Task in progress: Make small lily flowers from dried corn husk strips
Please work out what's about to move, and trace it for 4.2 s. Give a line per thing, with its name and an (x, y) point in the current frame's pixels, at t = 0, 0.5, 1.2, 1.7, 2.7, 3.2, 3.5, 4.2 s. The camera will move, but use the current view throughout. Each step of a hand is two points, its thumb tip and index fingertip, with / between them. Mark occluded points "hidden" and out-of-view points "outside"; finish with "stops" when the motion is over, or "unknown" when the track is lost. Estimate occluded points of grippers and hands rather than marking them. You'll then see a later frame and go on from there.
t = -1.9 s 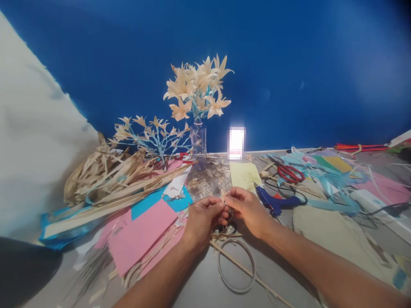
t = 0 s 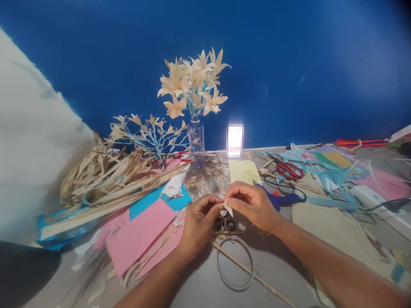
blue hot glue gun: (277, 200) (278, 198) (279, 197) (282, 218) (269, 228) (267, 226) (269, 225) (266, 227)
right hand: (227, 200)/(226, 203) (248, 186)/(247, 191) (285, 199)/(276, 191) (273, 226)/(268, 212) (262, 233)/(261, 223) (262, 231)/(261, 223) stops

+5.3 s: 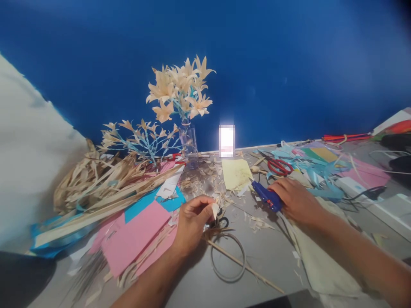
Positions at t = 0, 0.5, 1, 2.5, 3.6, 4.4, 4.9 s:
small corn husk flower: (216, 208) (222, 213) (225, 212) (228, 216) (225, 208) (216, 199) (207, 193)
left hand: (216, 205)/(215, 208) (221, 210)/(220, 211) (224, 212)/(223, 214) (226, 214)/(228, 217) (220, 209)/(220, 211) (216, 202)/(212, 204) (208, 197)/(205, 199)
right hand: (280, 198)/(269, 191) (227, 217)/(234, 220) (230, 208)/(231, 216) (232, 210)/(227, 214) (230, 214)/(229, 215) (232, 201)/(232, 205) (231, 195)/(233, 198)

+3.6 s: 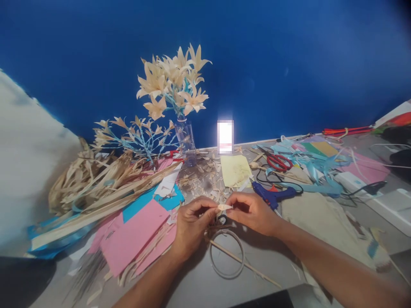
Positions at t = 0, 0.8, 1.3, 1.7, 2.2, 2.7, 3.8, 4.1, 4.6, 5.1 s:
small corn husk flower: (223, 207) (214, 198) (205, 192) (193, 185) (195, 187) (202, 191) (203, 193) (201, 192) (202, 195) (205, 198)
corn husk petal: hidden hidden hidden hidden (213, 209) (211, 192) (205, 196) (204, 196) (204, 199) hidden
left hand: (219, 208)/(218, 211) (214, 201)/(210, 203) (206, 196)/(203, 198) (196, 189)/(192, 191) (198, 191)/(194, 192) (204, 194)/(200, 197) (207, 195)/(202, 197) (204, 194)/(199, 197) (201, 193)/(198, 197) (204, 197)/(199, 198)
right hand: (228, 213)/(227, 214) (231, 199)/(230, 203) (229, 193)/(232, 195) (225, 187)/(227, 191) (216, 203)/(216, 205) (210, 192)/(212, 193) (206, 198)/(208, 199) (206, 196)/(204, 197) (206, 201)/(206, 192) (210, 198)/(205, 195)

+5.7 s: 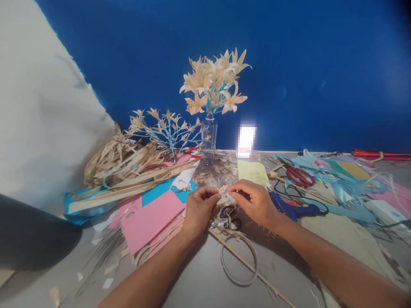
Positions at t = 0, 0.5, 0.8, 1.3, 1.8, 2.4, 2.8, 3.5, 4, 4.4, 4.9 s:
small corn husk flower: (223, 194) (225, 195) (227, 196) (227, 196) (225, 192) (228, 194) (227, 195) (231, 199) stops
left hand: (223, 194)/(219, 197) (227, 198)/(222, 193) (228, 198)/(224, 196) (227, 196)/(222, 198) (226, 195)/(221, 198) (229, 198)/(224, 201) stops
right hand: (232, 192)/(227, 194) (231, 195)/(226, 197) (232, 195)/(229, 199) (232, 192)/(232, 194) (230, 195)/(231, 199) stops

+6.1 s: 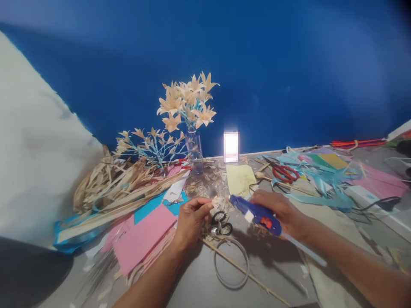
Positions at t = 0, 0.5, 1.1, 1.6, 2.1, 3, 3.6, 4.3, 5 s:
blue hot glue gun: (258, 215) (252, 225) (253, 226) (252, 226) (252, 226) (263, 200) (273, 206) stops
left hand: (213, 202)/(210, 204) (216, 207)/(213, 208) (216, 207)/(213, 209) (216, 207)/(213, 209) (216, 207)/(213, 209) (214, 202)/(210, 206) (215, 204)/(212, 206) (217, 207)/(214, 206) (219, 208)/(215, 208)
right hand: (255, 221)/(251, 213) (248, 226)/(247, 223) (248, 230)/(250, 226) (249, 230)/(250, 227) (248, 230)/(252, 228) (265, 204)/(261, 200) (225, 223)/(231, 210) (229, 205)/(231, 213) (228, 208)/(230, 214)

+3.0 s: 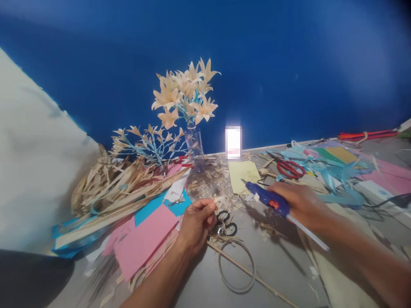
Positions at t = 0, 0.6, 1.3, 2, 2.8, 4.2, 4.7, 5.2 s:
small corn husk flower: (218, 203) (216, 201) (223, 208) (224, 207) (224, 212) (229, 219) (230, 221) (226, 214)
blue hot glue gun: (269, 199) (281, 207) stops
left hand: (217, 205)/(214, 207) (219, 207)/(216, 208) (221, 209)/(218, 208) (223, 210)/(219, 209) (223, 214)/(218, 214) (227, 219)/(220, 221) (229, 221)/(223, 217) (226, 217)/(222, 214)
right hand: (271, 203)/(267, 199) (230, 226)/(236, 212) (234, 207)/(236, 215) (233, 209)/(235, 215) (230, 213)/(233, 217) (234, 221)/(234, 225) (233, 221)/(236, 224) (234, 217)/(237, 221)

